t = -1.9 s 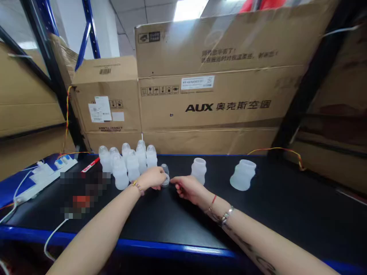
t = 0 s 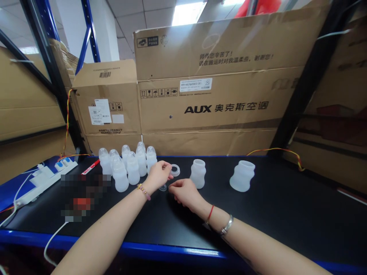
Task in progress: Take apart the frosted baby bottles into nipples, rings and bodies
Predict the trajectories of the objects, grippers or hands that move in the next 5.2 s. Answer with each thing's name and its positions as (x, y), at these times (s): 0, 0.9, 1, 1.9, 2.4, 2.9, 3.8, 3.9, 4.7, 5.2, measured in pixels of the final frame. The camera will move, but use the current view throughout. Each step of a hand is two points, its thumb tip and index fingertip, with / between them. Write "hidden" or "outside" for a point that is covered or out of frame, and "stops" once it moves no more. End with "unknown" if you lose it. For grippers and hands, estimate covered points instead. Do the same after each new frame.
frosted screw ring: (174, 170) (186, 178) (187, 179) (186, 182) (186, 182) (185, 181) (184, 179) (184, 178) (181, 180) (181, 180)
frosted bottle body: (198, 173) (198, 173) (198, 173) (198, 173) (205, 175) (217, 177) stops
frosted bottle body: (151, 161) (151, 161) (151, 161) (151, 161) (151, 161) (151, 161) (151, 161) (151, 161) (153, 169) (153, 160)
left hand: (170, 166)/(172, 168) (182, 173)/(182, 174) (184, 174)/(183, 174) (174, 167)/(177, 163) (211, 182)/(205, 168) (219, 178)/(205, 164) (165, 181)/(168, 181) (166, 180)/(168, 178) (157, 148)/(154, 141) (157, 146)/(152, 139)
right hand: (171, 191)/(170, 193) (170, 192)/(169, 194) (170, 192)/(169, 194) (170, 195)/(165, 192) (169, 194)/(166, 193) (170, 191)/(165, 184) (177, 179)/(184, 174) (176, 180)/(184, 175) (178, 175)/(180, 167) (164, 177)/(174, 162)

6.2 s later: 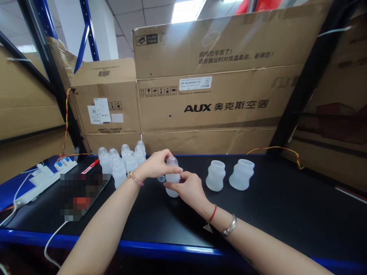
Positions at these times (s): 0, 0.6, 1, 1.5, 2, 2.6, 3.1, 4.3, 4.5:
clear dome cap: (171, 161) (172, 163) (172, 163) (173, 161) (160, 148) (159, 160) hidden hidden hidden
left hand: (184, 172)/(172, 163) (176, 174)/(180, 164) (185, 171)/(169, 163) (182, 171)/(175, 163) (169, 148)/(164, 150) (162, 163)/(160, 156) (173, 179)/(181, 168) (180, 179)/(173, 169) (183, 178)/(171, 169)

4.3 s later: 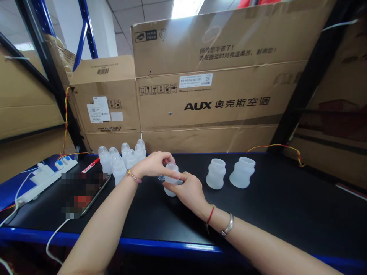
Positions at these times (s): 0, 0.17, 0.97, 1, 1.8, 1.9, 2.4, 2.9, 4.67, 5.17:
frosted bottle body: (170, 185) (171, 185) (173, 185) (173, 185) (174, 182) (174, 182) (174, 183) (173, 184) (211, 181) (219, 177)
frosted screw ring: (171, 169) (172, 169) (175, 168) (175, 168) (174, 168) (175, 167) (175, 168) (174, 168) (167, 159) (168, 161)
clear silicone nipple: (171, 164) hidden hidden hidden (174, 163) (175, 163) (174, 163) (174, 164) (166, 155) (167, 157)
left hand: (180, 177)/(173, 168) (183, 176)/(171, 167) (188, 172)/(182, 164) (188, 172)/(182, 163) (180, 176)/(182, 160) (180, 176)/(182, 159) (180, 174)/(182, 160) (184, 172)/(180, 162) (177, 161)/(174, 156) (178, 163)/(175, 158)
right hand: (165, 182)/(170, 182) (166, 182)/(174, 183) (169, 182)/(174, 182) (170, 183)/(174, 182) (169, 182)/(171, 179) (168, 182)/(171, 179) (168, 182)/(170, 178) (168, 182)/(171, 180) (203, 180)/(217, 178) (207, 178)/(228, 171)

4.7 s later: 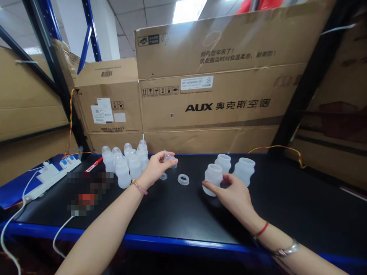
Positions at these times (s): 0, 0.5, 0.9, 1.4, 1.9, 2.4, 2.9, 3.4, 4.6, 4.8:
frosted bottle body: (212, 180) (220, 177) stops
frosted screw ring: (169, 159) (170, 160) (171, 162) (179, 172) (178, 175) (175, 172) (172, 169) (171, 171) (165, 166) (162, 167)
clear silicone nipple: (168, 155) (169, 157) (170, 159) (178, 169) (177, 174) (175, 171) (172, 167) hidden (167, 167) (166, 168)
left hand: (179, 160)/(176, 156) (180, 163)/(177, 158) (181, 165)/(179, 159) (186, 180)/(186, 168) (178, 170)/(181, 170) (177, 166)/(180, 165) (177, 168)/(176, 165) (174, 172)/(175, 170) (167, 171)/(171, 168) (169, 169)/(172, 165)
right hand: (204, 180)/(218, 178) (208, 177)/(229, 171) (217, 178)/(231, 178) (183, 166)/(178, 180) (174, 165)/(178, 170) (173, 160)/(179, 169) (172, 164)/(176, 169) (169, 167)/(170, 172) (168, 163)/(174, 172) (170, 163)/(175, 171)

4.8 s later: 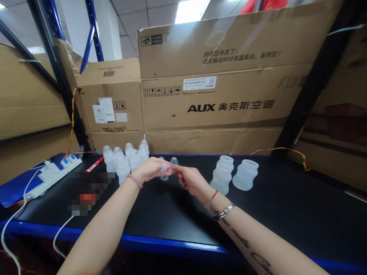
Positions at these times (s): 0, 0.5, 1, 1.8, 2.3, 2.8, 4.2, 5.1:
frosted screw ring: (164, 167) (163, 167) (161, 164) (156, 174) (169, 174) (175, 188) hidden hidden
clear silicone nipple: (168, 169) (168, 168) (164, 164) (156, 175) hidden hidden (155, 175) (155, 175)
frosted baby bottle with nipple: (135, 161) (135, 161) (135, 161) (135, 161) (135, 161) (135, 161) (139, 174) (180, 172)
clear dome cap: (134, 154) (134, 154) (134, 154) (134, 154) (134, 154) (134, 154) hidden (169, 154)
left hand: (171, 169)/(174, 166) (172, 170)/(176, 165) (161, 162)/(165, 158) (155, 172)/(158, 170) (171, 171)/(171, 171) (173, 187)/(173, 189) (140, 158)/(139, 155) (178, 160)/(175, 149)
right hand: (171, 164)/(177, 172) (174, 165)/(176, 169) (174, 167)/(172, 170) (163, 174)/(168, 178) (171, 170)/(181, 174) (182, 162)/(182, 167) (179, 166)/(178, 170) (167, 173)/(169, 167)

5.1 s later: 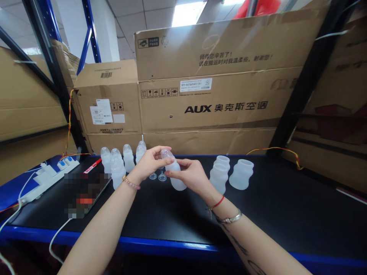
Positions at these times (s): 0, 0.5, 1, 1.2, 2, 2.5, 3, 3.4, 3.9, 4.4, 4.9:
frosted baby bottle with nipple: (175, 173) (176, 174) (174, 167) (175, 166) (174, 166) (172, 166) (172, 164) (179, 164) (176, 171) stops
clear dome cap: (166, 155) (169, 157) (164, 155) (163, 155) (161, 154) (159, 154) (139, 145) (159, 153) (165, 163) (164, 169) hidden
left hand: (175, 161)/(172, 150) (178, 159)/(168, 153) (176, 152)/(166, 151) (175, 150)/(164, 152) (173, 147)/(164, 152) (168, 145)/(163, 149) (137, 132)/(136, 138) (165, 153)/(160, 147) (167, 169)/(167, 162) (172, 156)/(176, 149) (180, 160)/(175, 156)
right hand: (165, 174)/(166, 168) (167, 173)/(168, 170) (170, 172)/(172, 169) (172, 171)/(174, 167) (174, 169)/(175, 165) (170, 169)/(173, 165) (172, 169)/(173, 162) (173, 166)/(178, 168) (168, 169)/(169, 164) (168, 168)/(170, 164) (166, 171)/(168, 165)

